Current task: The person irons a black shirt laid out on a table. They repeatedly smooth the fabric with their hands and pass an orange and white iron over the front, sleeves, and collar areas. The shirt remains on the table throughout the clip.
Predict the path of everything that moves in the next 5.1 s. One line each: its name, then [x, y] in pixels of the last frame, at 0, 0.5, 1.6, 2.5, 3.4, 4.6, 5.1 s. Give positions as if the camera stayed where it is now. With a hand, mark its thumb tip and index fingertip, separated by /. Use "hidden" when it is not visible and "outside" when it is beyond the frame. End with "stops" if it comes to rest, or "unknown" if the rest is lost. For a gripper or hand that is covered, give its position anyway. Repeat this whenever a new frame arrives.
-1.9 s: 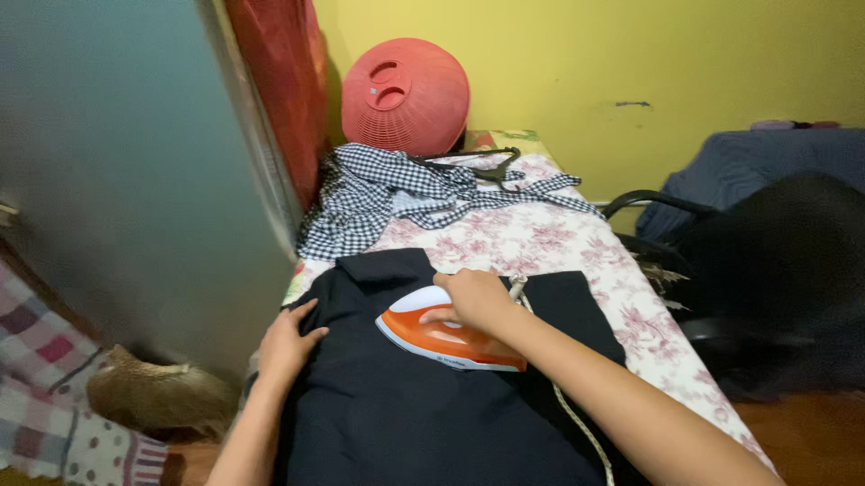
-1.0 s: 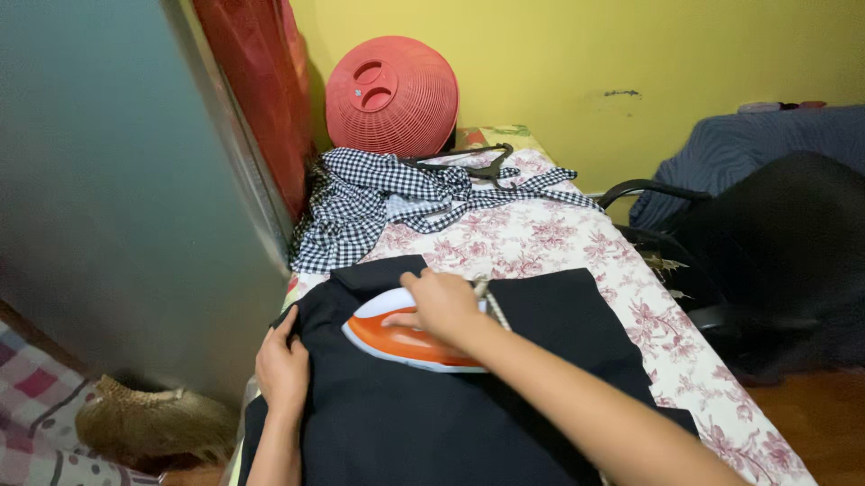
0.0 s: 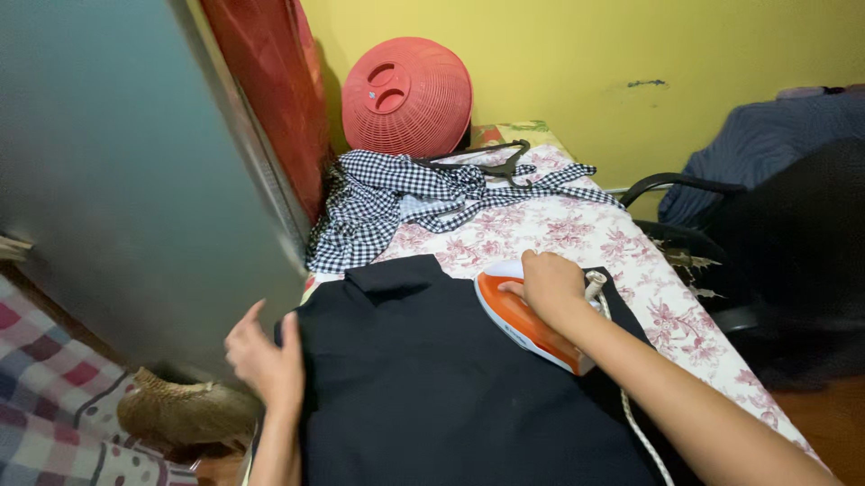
orange and white iron: [537, 316] [533, 321] [590, 308] [624, 318] [496, 345] [485, 336] [518, 332]
left hand: [290, 313]/[258, 300] [382, 292]/[376, 279] [360, 304]/[360, 295] [362, 301]/[361, 295] [395, 324]/[394, 300] [382, 324]/[384, 302] [383, 324]/[383, 306]
right hand: [499, 289]/[535, 271] [492, 291]/[529, 272] [554, 270]/[592, 262] [594, 278]/[637, 270] [463, 339]/[488, 304] [446, 314]/[482, 291] [487, 299]/[521, 284]

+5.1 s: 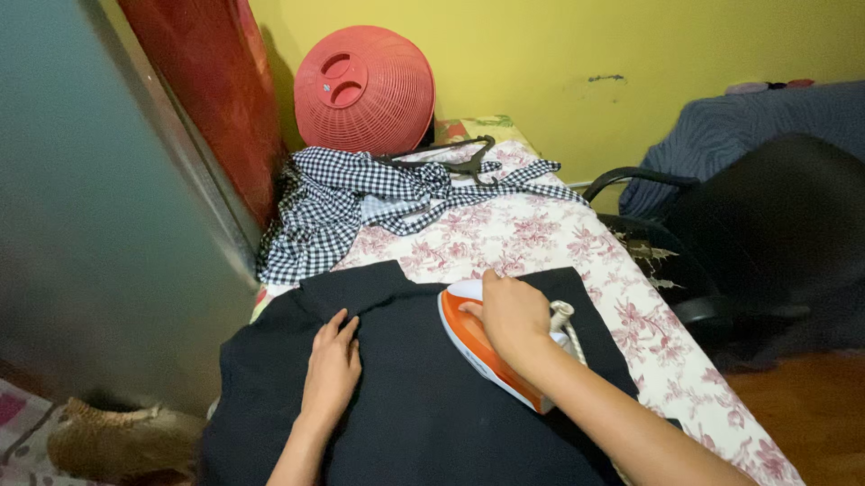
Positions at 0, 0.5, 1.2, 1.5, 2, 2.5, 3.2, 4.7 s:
orange and white iron: [495, 343] [491, 343] [511, 361] [536, 389] [526, 345] [602, 338] [694, 365] [694, 365]
black shirt: [422, 394] [422, 394] [422, 394] [422, 394] [422, 394] [422, 394] [422, 394] [447, 417]
left hand: [353, 340]/[353, 320] [356, 340]/[355, 319] [356, 339]/[353, 315] [355, 336]/[352, 313] [357, 334]/[353, 311] [358, 336]/[353, 315] [372, 330]/[361, 299] [321, 334]/[309, 307]
right hand: [462, 309]/[496, 291] [451, 303]/[480, 285] [451, 303]/[476, 279] [480, 323]/[493, 297] [482, 297]/[498, 279] [558, 276]/[573, 264] [568, 308]/[578, 275] [564, 355]/[557, 340]

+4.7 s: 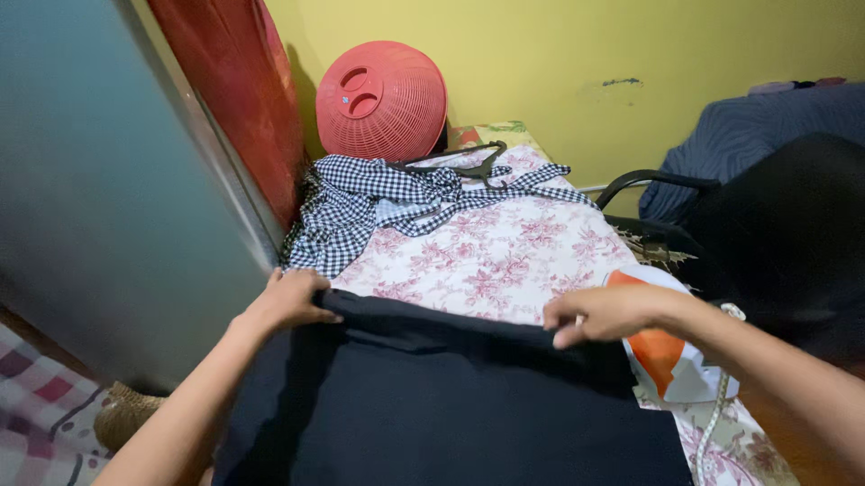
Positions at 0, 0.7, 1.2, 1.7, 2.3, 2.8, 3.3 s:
black shirt: [446, 398] [446, 439] [437, 446] [446, 405] [410, 177] [440, 293] [436, 294]
left hand: [335, 322]/[325, 297] [320, 378]/[315, 341] [313, 380]/[310, 340] [313, 330]/[313, 294] [276, 165]/[254, 141] [333, 365]/[324, 339] [365, 335]/[357, 310]
right hand: [561, 344]/[555, 331] [577, 416]/[562, 397] [569, 459]/[556, 446] [557, 336]/[554, 314] [583, 153]/[567, 130] [579, 360]/[567, 342] [425, 306]/[446, 325]

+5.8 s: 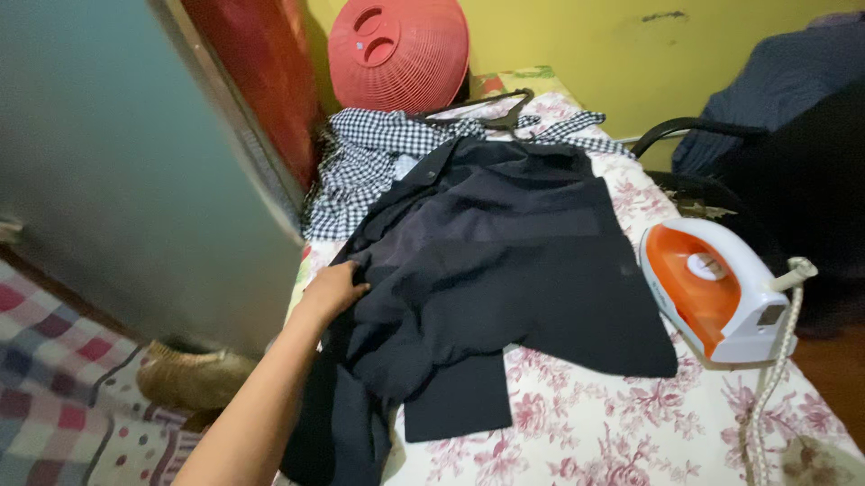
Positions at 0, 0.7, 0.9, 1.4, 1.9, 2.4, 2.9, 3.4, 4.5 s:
black shirt: [480, 277] [464, 292] [465, 292] [471, 296] [472, 292] [467, 291] [472, 299] [461, 289] [470, 296]
left hand: [366, 289]/[358, 269] [340, 252]/[329, 250] [350, 247]/[343, 257] [340, 234]/[319, 230] [392, 306]/[376, 271] [383, 411]/[373, 317] [372, 418]/[360, 327] [401, 308]/[387, 282] [400, 301]/[369, 278]

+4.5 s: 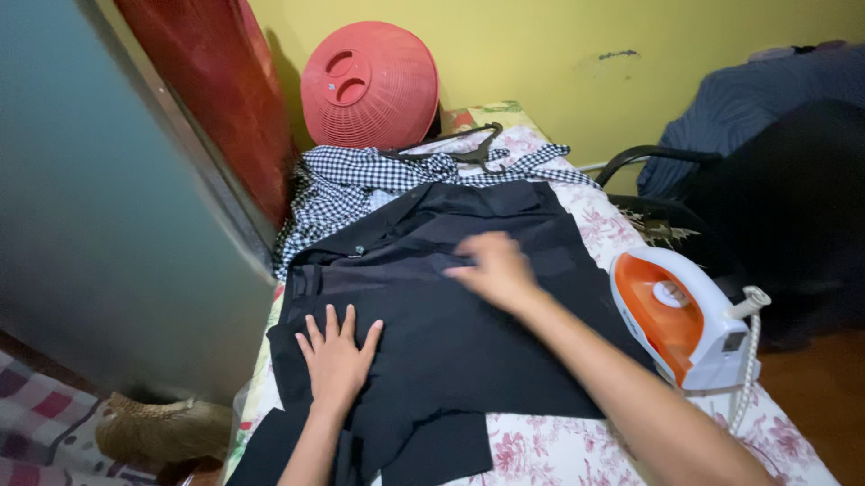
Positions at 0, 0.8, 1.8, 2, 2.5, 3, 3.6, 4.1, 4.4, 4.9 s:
orange and white iron: [681, 319] [681, 319] [685, 309] [720, 322] [624, 358] [611, 319] [602, 322] [587, 338] [554, 315] [551, 334]
left hand: [377, 327]/[345, 305] [454, 315]/[424, 283] [374, 319]/[337, 296] [373, 310]/[340, 293] [375, 318]/[347, 296] [374, 320]/[345, 297] [375, 322]/[345, 298] [376, 322]/[344, 298] [378, 322]/[346, 298] [381, 328]/[346, 298]
right hand: [449, 282]/[461, 259] [431, 360]/[449, 303] [643, 252]/[678, 242] [671, 258]/[707, 246] [594, 298]/[613, 286] [584, 260]/[603, 249] [571, 266]/[596, 259] [548, 309]/[558, 274] [506, 290]/[543, 270] [508, 323]/[529, 285]

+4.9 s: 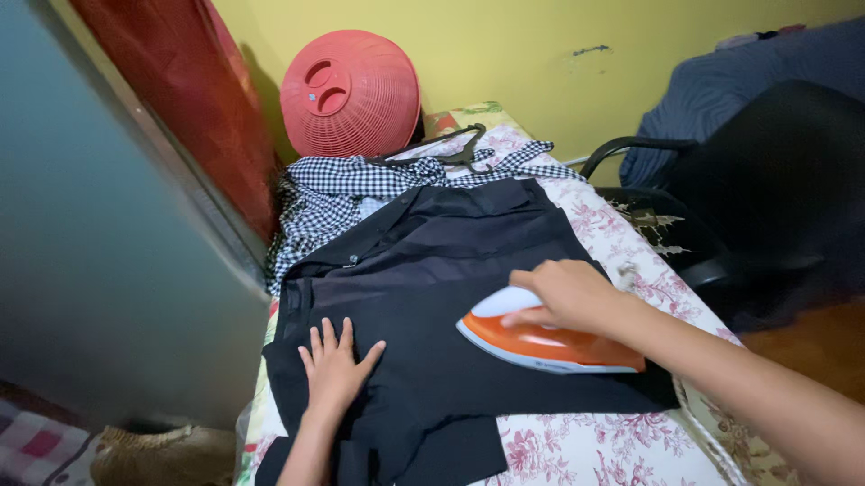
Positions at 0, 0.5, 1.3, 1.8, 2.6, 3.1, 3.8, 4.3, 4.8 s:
orange and white iron: [551, 333] [483, 339] [508, 339] [402, 331] [439, 345] [415, 335] [494, 328] [523, 355] [464, 318]
left hand: [380, 346]/[341, 318] [343, 357]/[314, 329] [340, 360]/[311, 333] [342, 361]/[309, 335] [342, 360]/[310, 335] [342, 358]/[309, 334] [361, 351]/[323, 330] [352, 353]/[318, 334] [329, 355]/[308, 335]
right hand: [507, 327]/[524, 288] [444, 341]/[466, 299] [462, 324]/[494, 292] [358, 329]/[389, 291] [387, 339]/[420, 301] [370, 322]/[403, 293] [447, 309]/[484, 276] [472, 337]/[504, 309] [417, 302]/[452, 278]

